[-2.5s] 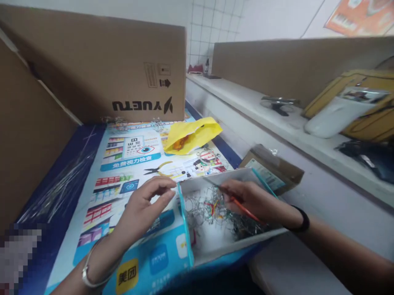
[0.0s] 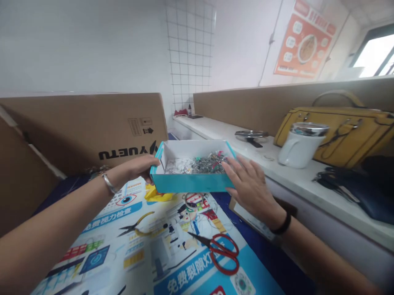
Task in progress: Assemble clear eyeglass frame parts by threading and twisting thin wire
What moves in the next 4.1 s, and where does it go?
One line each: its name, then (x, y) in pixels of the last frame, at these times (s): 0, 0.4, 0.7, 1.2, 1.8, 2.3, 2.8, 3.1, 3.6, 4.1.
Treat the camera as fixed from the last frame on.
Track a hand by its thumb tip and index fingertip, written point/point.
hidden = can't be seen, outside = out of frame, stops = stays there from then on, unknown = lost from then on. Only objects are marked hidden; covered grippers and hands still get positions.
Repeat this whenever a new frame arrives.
teal box of wire pieces: (194, 168) (208, 174) (203, 157) (196, 164) (194, 177) stops
yellow plastic bag: (158, 194) (158, 194) (174, 177) (168, 165) (168, 173) stops
left hand: (163, 166)/(162, 170) (164, 169)/(169, 169) (177, 194)/(176, 183) (169, 174)/(166, 171) (147, 195)/(150, 193) outside outside (82, 264)/(85, 254) (85, 261)/(91, 257) (87, 258)/(91, 254)
right hand: (230, 185)/(223, 168) (229, 184)/(231, 183) (220, 162)/(224, 163) (201, 165)/(203, 162) (167, 199)/(167, 198) (134, 237)/(133, 228) (134, 236)/(141, 225) stops

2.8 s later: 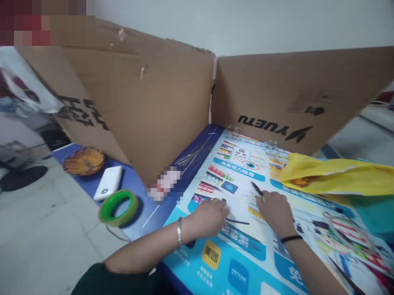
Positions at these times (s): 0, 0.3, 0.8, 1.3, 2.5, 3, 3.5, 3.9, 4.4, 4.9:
looped thin wire piece: hidden hidden hidden hidden (234, 174) (248, 185) (241, 183) (236, 174) (235, 174) (231, 177)
left hand: (227, 224)/(228, 216) (229, 184)/(229, 179) (227, 183)/(228, 183) (228, 182)/(229, 182) (231, 171)/(233, 174) (248, 180)/(247, 185) (240, 180)/(236, 182) (234, 173)/(232, 174) (229, 175)/(227, 174) (216, 177)/(214, 179)
right hand: (258, 198)/(264, 195) (259, 198)/(264, 193) (257, 200)/(262, 194) (258, 199)/(262, 194) (242, 178)/(240, 181) (254, 186)/(252, 190) (249, 181)/(244, 186) (242, 176)/(242, 182) (241, 177)/(242, 180) (262, 204)/(261, 195)

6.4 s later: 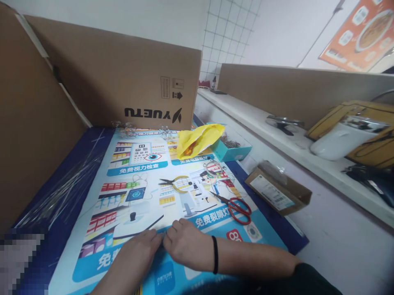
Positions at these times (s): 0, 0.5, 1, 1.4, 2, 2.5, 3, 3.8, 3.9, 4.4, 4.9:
small bunch of thin silver wires: hidden hidden hidden (161, 231) (151, 196) (151, 196) (151, 195) (147, 195) stops
left hand: (152, 246)/(159, 251) (146, 242)/(152, 248) (148, 238)/(149, 244) (152, 240)/(153, 247) (146, 201)/(149, 203) (141, 202)/(147, 203) (139, 204)/(146, 204) (147, 192)/(147, 194) (147, 192)/(147, 194) (145, 191)/(145, 195) (144, 197)/(147, 199)
right hand: (169, 244)/(170, 243) (171, 248)/(173, 239) (175, 230)/(172, 234) (171, 230)/(171, 232) (155, 196)/(156, 199) (157, 198)/(156, 202) (158, 196)/(154, 199) (150, 193)/(151, 194) (149, 194)/(151, 194) (148, 196)/(150, 197) (169, 227)/(170, 230)

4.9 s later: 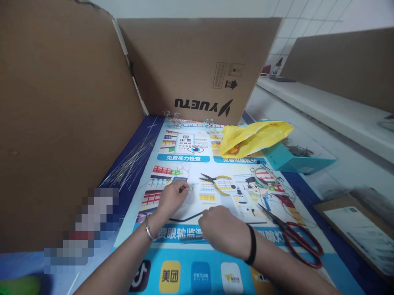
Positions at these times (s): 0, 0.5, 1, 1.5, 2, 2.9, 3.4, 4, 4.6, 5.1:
small bunch of thin silver wires: (190, 189) (195, 187) (196, 194) (200, 197) (199, 193) (193, 189) (193, 190) (190, 189) (191, 189) (197, 201)
left hand: (186, 189)/(189, 191) (191, 187)/(193, 189) (193, 194)/(197, 194) (194, 203)/(194, 207) (193, 200)/(194, 202) (191, 191)/(190, 193) (191, 190)/(190, 192) (186, 192)/(189, 194) (187, 190)/(189, 193) (189, 205)/(190, 211)
right hand: (209, 228)/(209, 231) (200, 233)/(200, 240) (205, 216)/(201, 221) (209, 199)/(207, 205) (207, 197)/(205, 202) (195, 188)/(196, 190) (195, 188)/(197, 190) (208, 233)/(206, 238) (209, 227)/(206, 231) (208, 206)/(205, 210)

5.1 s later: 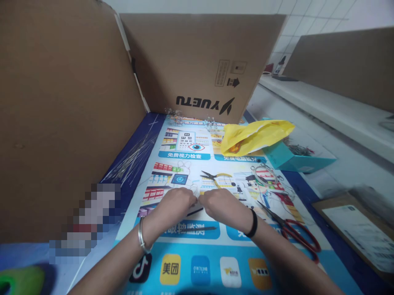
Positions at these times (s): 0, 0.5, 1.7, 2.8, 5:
small bunch of thin silver wires: (198, 197) (198, 192) (198, 186) (198, 191) hidden
left hand: (189, 201)/(191, 207) (191, 198)/(194, 202) (191, 193)/(192, 193) (192, 195)/(194, 195) unknown
right hand: (208, 202)/(205, 206) (205, 197)/(203, 200) (201, 190)/(199, 190) (199, 193)/(202, 198) unknown

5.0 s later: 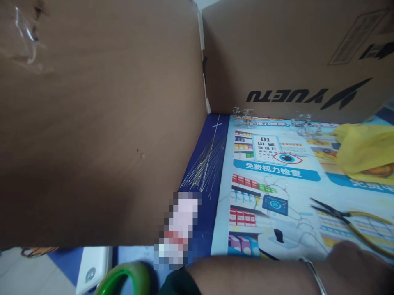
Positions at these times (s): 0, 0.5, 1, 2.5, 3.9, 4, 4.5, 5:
small bunch of thin silver wires: hidden hidden outside (335, 248) (356, 270) (354, 270) (357, 271) (347, 267)

